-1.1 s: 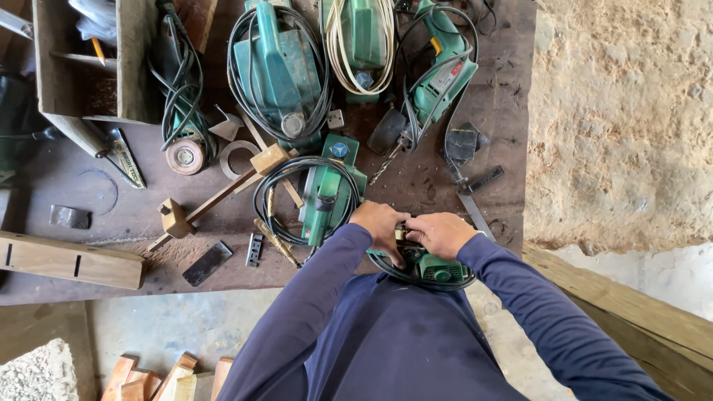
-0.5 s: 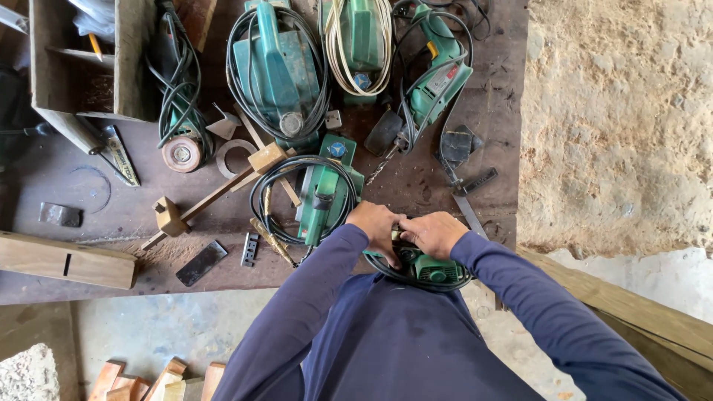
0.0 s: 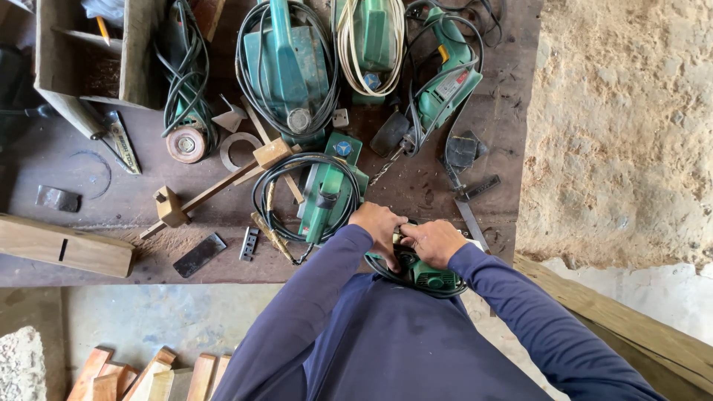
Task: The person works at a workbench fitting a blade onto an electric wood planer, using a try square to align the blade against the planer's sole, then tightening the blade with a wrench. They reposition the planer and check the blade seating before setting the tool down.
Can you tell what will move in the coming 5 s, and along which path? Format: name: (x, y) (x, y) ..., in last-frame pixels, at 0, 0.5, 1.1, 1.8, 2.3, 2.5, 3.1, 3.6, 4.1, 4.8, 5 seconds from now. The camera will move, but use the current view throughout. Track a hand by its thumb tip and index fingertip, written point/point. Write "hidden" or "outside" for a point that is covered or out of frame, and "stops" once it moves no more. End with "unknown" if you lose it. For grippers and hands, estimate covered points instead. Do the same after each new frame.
left hand: (392, 273)/(404, 220) (392, 273)/(400, 221) (394, 273)/(396, 226) (393, 273)/(393, 231) (391, 271)/(391, 233) (390, 272)/(393, 231) (391, 269)/(389, 218) (392, 269)/(387, 220) (392, 270)/(385, 221) (387, 269)/(387, 233) (387, 267)/(394, 228)
right hand: (410, 242)/(407, 238) (406, 238)/(412, 235) (403, 233)/(404, 227) (404, 234)/(403, 226) (405, 235)/(398, 222) (404, 236)/(400, 223) (405, 224)/(406, 217) (403, 223)/(406, 220) stops

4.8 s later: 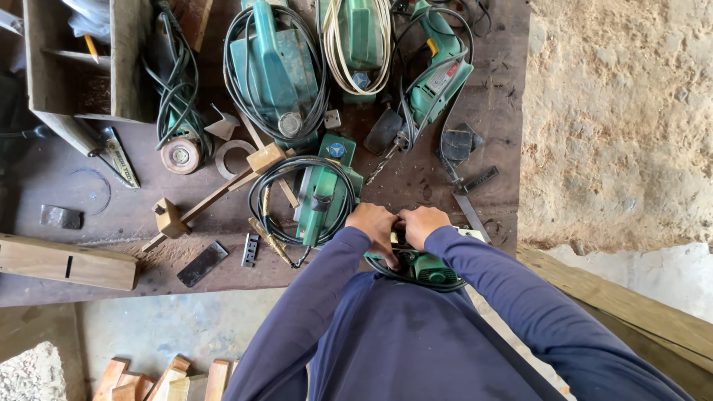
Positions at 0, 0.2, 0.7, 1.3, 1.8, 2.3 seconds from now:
green electric planer with silver sole: (424, 260) (423, 258) (411, 270) (405, 279) (402, 268) (409, 242)
bent metal socket wrench: (408, 251) (405, 248) (428, 198) (432, 185) stops
left hand: (391, 268)/(389, 232) (390, 267)/(395, 227) (364, 275)/(393, 231) (373, 276)/(402, 237) (388, 261)/(398, 225) (390, 238)/(366, 219)
right hand: (399, 226)/(403, 220) (400, 224)/(402, 219) (452, 204)/(455, 189) (440, 248)/(451, 238) (444, 233)/(447, 231) (451, 239)/(445, 235)

